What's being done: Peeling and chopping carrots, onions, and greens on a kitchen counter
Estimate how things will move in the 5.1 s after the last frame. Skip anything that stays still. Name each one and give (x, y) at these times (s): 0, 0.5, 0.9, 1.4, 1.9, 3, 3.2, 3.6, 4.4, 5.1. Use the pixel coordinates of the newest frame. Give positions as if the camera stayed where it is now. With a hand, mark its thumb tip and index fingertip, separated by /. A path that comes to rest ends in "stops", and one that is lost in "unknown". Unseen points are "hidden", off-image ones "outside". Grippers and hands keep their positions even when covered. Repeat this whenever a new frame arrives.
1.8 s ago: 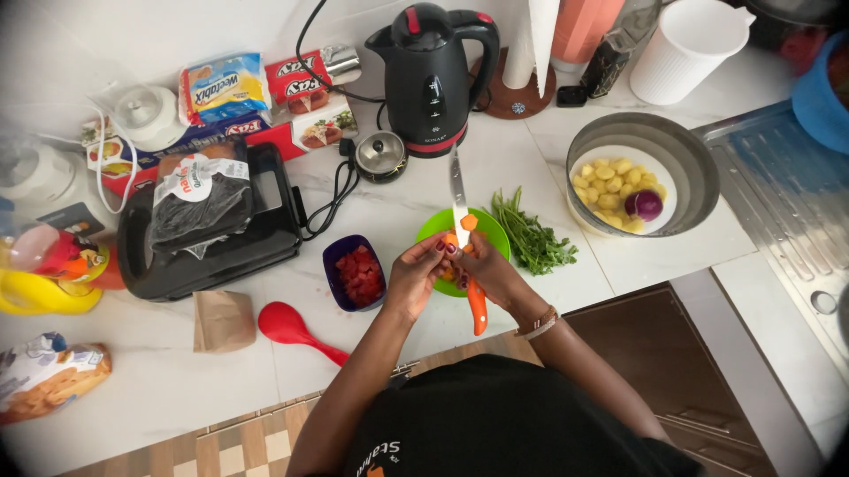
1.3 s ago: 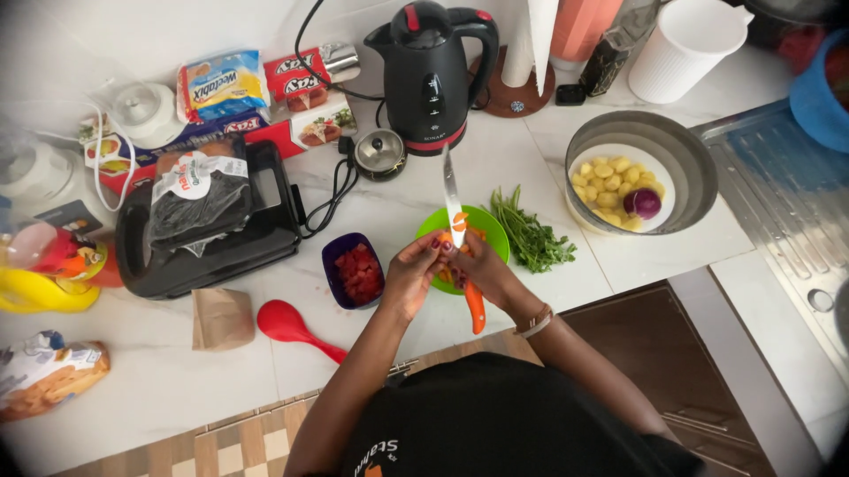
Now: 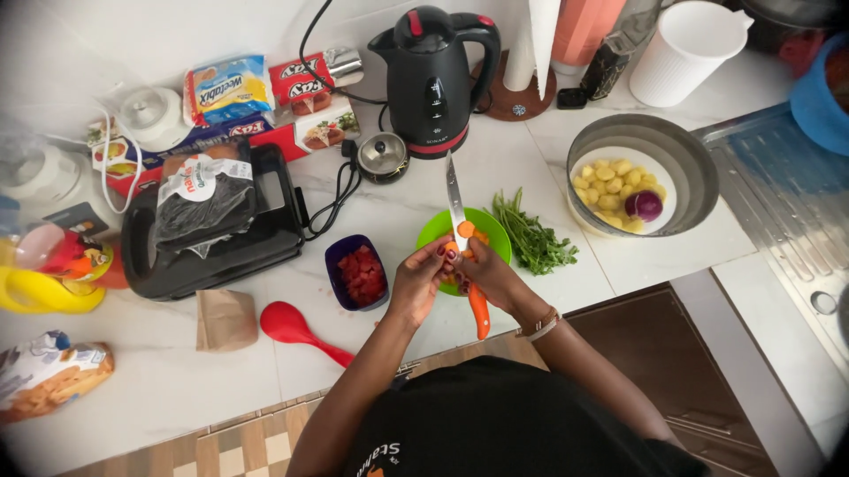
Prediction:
orange-handled knife: (466, 248) (462, 265) (460, 251) (453, 252) (461, 244) (452, 244) (448, 251) (458, 242) (459, 247) (460, 255)
right hand: (445, 256)/(458, 260) (458, 241)/(453, 269) (451, 248)/(457, 264) (446, 248)/(449, 270) (441, 246)/(457, 254) (442, 247)/(452, 263) (445, 246)/(452, 274) (459, 231)/(454, 258) (464, 232)/(454, 262) (463, 242)/(453, 266)

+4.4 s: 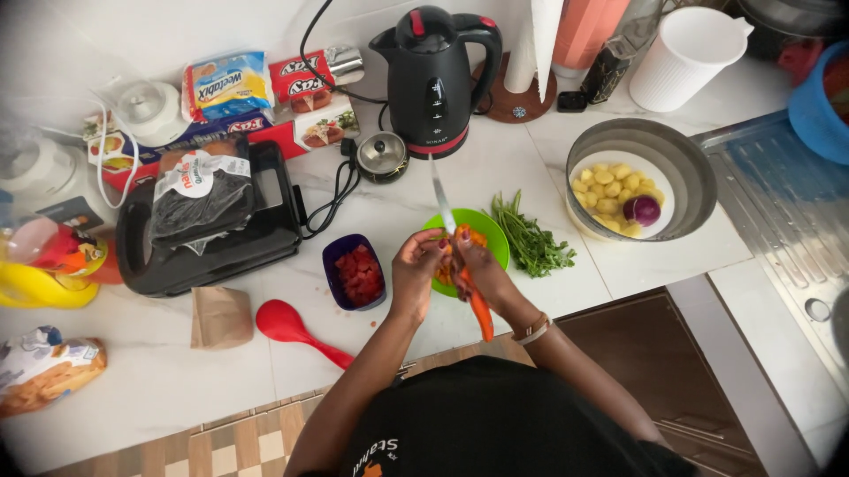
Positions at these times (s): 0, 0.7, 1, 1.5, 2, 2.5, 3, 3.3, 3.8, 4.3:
orange-handled knife: (458, 249) (459, 257) (474, 234) (495, 222) (499, 233) (497, 241) (495, 254) stops
carrot piece: (443, 245) (436, 242) (433, 228) hidden hidden hidden hidden hidden hidden hidden
green plastic bowl: (462, 252) (462, 252) (462, 252) (462, 252) (462, 251) (449, 252) (438, 232) stops
left hand: (445, 244)/(439, 230) (434, 246)/(432, 234) (433, 225)/(441, 219) (469, 255)/(475, 253) (443, 237)/(441, 244) (410, 241)/(409, 222) (406, 223)/(402, 211) (451, 212)/(449, 210) (579, 219)/(586, 208) (648, 181)/(642, 158)
right hand: (462, 234)/(452, 264) (462, 244)/(452, 268) (468, 234)/(488, 253) (491, 226)/(494, 249) (483, 238)/(494, 237) (474, 257)/(487, 253) (495, 258)/(500, 249) (612, 214)/(626, 199) (587, 211)/(604, 204) (724, 207)/(728, 183)

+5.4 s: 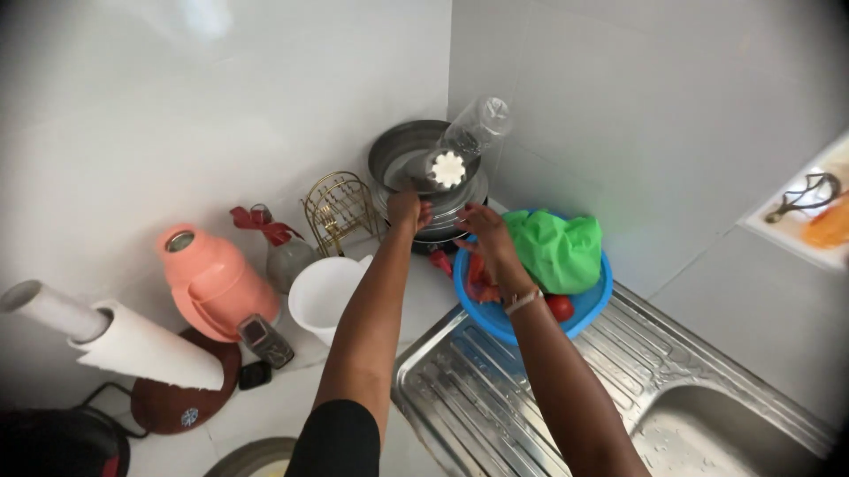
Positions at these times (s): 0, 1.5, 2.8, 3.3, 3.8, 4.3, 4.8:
grey pan with white base: (422, 159) (433, 392) stops
clear plastic bottle: (475, 130) (456, 440) stops
steel hand blender attachment: (435, 170) (394, 408) (397, 401) stops
small steel pot: hidden (421, 188) (353, 176) (367, 189) (370, 193) (437, 172) (427, 202)
large steel pot: (444, 205) (444, 205) (448, 192) (455, 186) (473, 157) (779, 336) (565, 274)
left hand: (407, 178)/(417, 195) (380, 372)/(371, 376) (327, 209)/(336, 219) (337, 221)/(318, 220) (337, 216)/(313, 226) (425, 186)/(413, 196) (445, 179)/(453, 212)
right hand: (475, 209)/(469, 204) (419, 218)/(420, 215) (422, 217)/(433, 221) (439, 212)/(442, 195) (525, 148)/(515, 151) outside/(844, 395) (575, 349)/(583, 346)

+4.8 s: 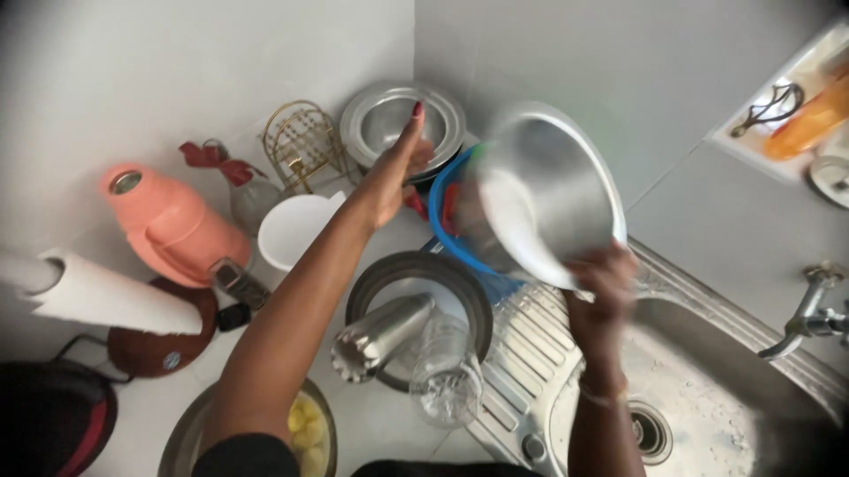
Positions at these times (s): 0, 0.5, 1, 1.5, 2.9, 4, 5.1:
orange-handled knife: hidden hidden hidden outside outside (424, 353) (489, 330)
peeled red onion: hidden outside outside outside outside outside (447, 360)
grey pan of peeled potatoes: (252, 437) (252, 437) (252, 437) (252, 437) (252, 437) (349, 381) (427, 364)
grey pan with white base: (418, 319) (422, 319) (457, 201) (405, 96) (397, 124) stops
clear plastic bottle: (446, 368) (452, 365) (494, 190) (364, 68) hidden hidden hidden
steel hand blender attachment: (381, 337) (384, 333) (418, 161) hidden hidden hidden hidden
large steel pot: (547, 199) (343, 192) (193, 183) (298, 273) outside (216, 443) (262, 448)
left hand: (418, 94)/(429, 139) (299, 220)/(246, 190) (135, 258)/(84, 242) (233, 314)/(191, 278) outside outside (447, 358)/(443, 331)
right hand: (555, 272)/(564, 268) (476, 306)/(494, 301) (508, 214)/(486, 231) (421, 115)/(411, 132) (317, 445)/(294, 452) (413, 372)/(419, 343) (484, 344)/(496, 323)

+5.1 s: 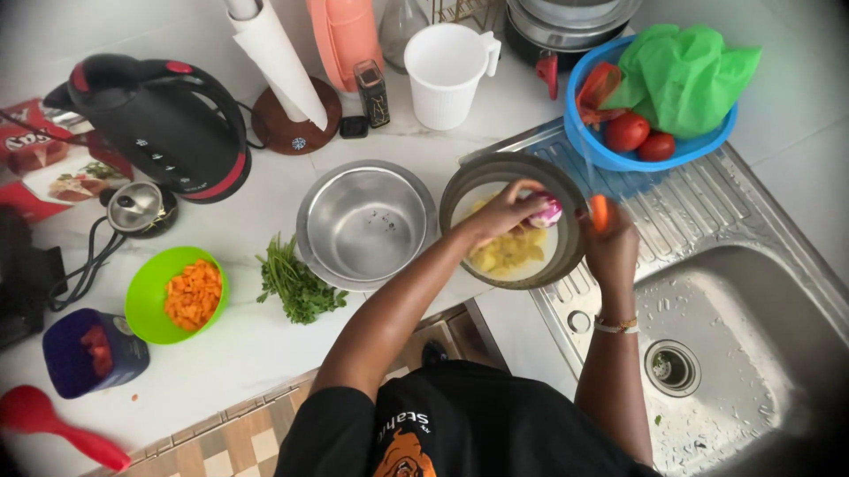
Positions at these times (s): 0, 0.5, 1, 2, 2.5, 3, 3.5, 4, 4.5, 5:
orange-handled knife: (597, 192) (570, 206) (332, 237) (307, 255) (300, 253) (316, 251) (323, 246) (313, 259) (329, 241) (320, 248)
peeled red onion: (544, 211) (495, 207) (316, 237) (291, 249) (299, 245) (297, 237) (300, 247) (303, 239) (301, 241) (295, 245)
left hand: (547, 206)/(544, 191) (493, 203)/(493, 179) (310, 210)/(332, 209) (292, 214)/(323, 221) (288, 209)/(335, 216) (294, 214)/(313, 202) (275, 213)/(321, 206) (288, 199)/(323, 205) stops
right hand: (578, 215)/(595, 201) (548, 223)/(554, 205) (347, 250)/(364, 247) (311, 268)/(339, 245) (314, 264)/(334, 242) (310, 255)/(342, 247) (318, 260)/(345, 254) (321, 260)/(350, 259) (322, 256)/(353, 248) (325, 257)/(353, 244)

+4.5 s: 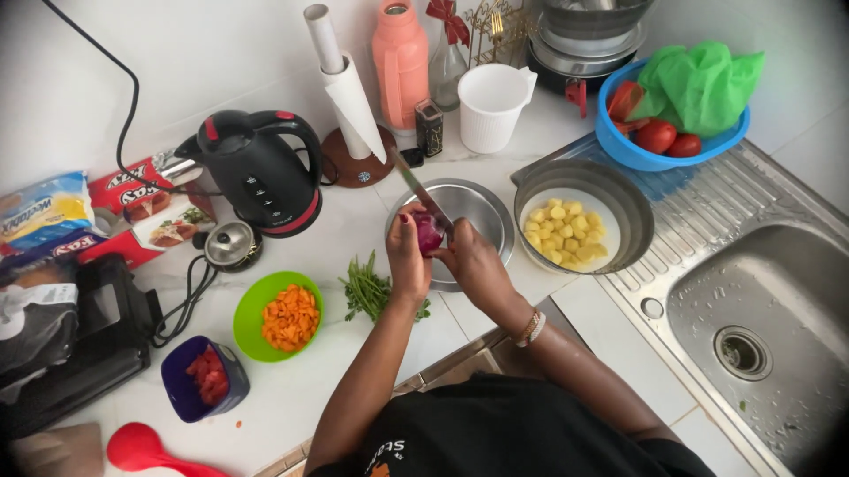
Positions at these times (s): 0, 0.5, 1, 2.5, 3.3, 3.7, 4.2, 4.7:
orange-handled knife: (450, 231) (439, 239) (466, 238) (459, 253) (447, 256) (459, 245) (446, 261) (447, 258)
left hand: (401, 212)/(421, 209) (411, 203)/(432, 204) (402, 196)/(415, 211) (430, 211)/(437, 219) (446, 209)/(442, 221) (434, 208)/(447, 217) (438, 209)/(440, 221) (445, 210)/(438, 220)
right hand: (428, 254)/(454, 243) (431, 254)/(450, 242) (465, 224)/(461, 239) (453, 228)/(452, 252) (447, 237)/(444, 268) (439, 240)/(452, 248) (442, 243)/(445, 271) (445, 237)/(448, 271)

